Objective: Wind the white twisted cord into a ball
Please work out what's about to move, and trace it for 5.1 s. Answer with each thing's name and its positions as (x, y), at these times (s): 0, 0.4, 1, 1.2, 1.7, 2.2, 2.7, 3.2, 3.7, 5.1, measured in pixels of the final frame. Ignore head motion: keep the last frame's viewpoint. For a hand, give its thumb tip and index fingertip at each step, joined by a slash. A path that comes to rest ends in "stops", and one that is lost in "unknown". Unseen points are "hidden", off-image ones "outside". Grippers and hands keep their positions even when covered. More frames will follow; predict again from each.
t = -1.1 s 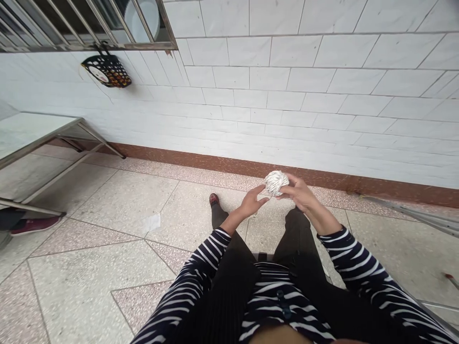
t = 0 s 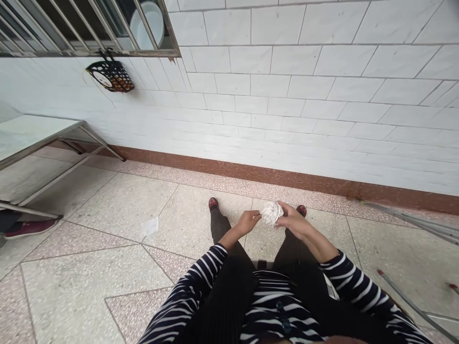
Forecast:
ball of white twisted cord: (271, 213) (288, 191) (271, 227) (267, 236) (270, 207) (278, 209) (273, 221) (276, 214) (270, 228) (280, 214)
left hand: (262, 216)/(264, 220) (258, 219)/(258, 227) (260, 209)/(261, 211) (258, 208)/(258, 214) (267, 218)/(268, 210) (264, 220)/(263, 225) (265, 222)/(266, 227) (262, 228)/(264, 233) (260, 218)/(267, 217) (272, 226)/(275, 220)
right hand: (274, 222)/(270, 209) (288, 197)/(287, 190) (276, 234)/(267, 220) (273, 247)/(263, 225) (273, 214)/(270, 199) (278, 216)/(275, 202) (277, 230)/(271, 207) (278, 219)/(276, 206) (273, 238)/(265, 221) (284, 210)/(279, 212)

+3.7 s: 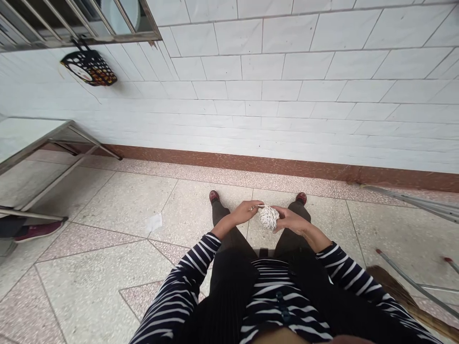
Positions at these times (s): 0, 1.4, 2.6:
ball of white twisted cord: (269, 218) (278, 203) (276, 207)
left hand: (258, 209)/(266, 207) (271, 216)/(274, 209) (268, 218)/(273, 223)
right hand: (272, 227)/(263, 212) (281, 200)/(277, 201) (277, 204)/(275, 200)

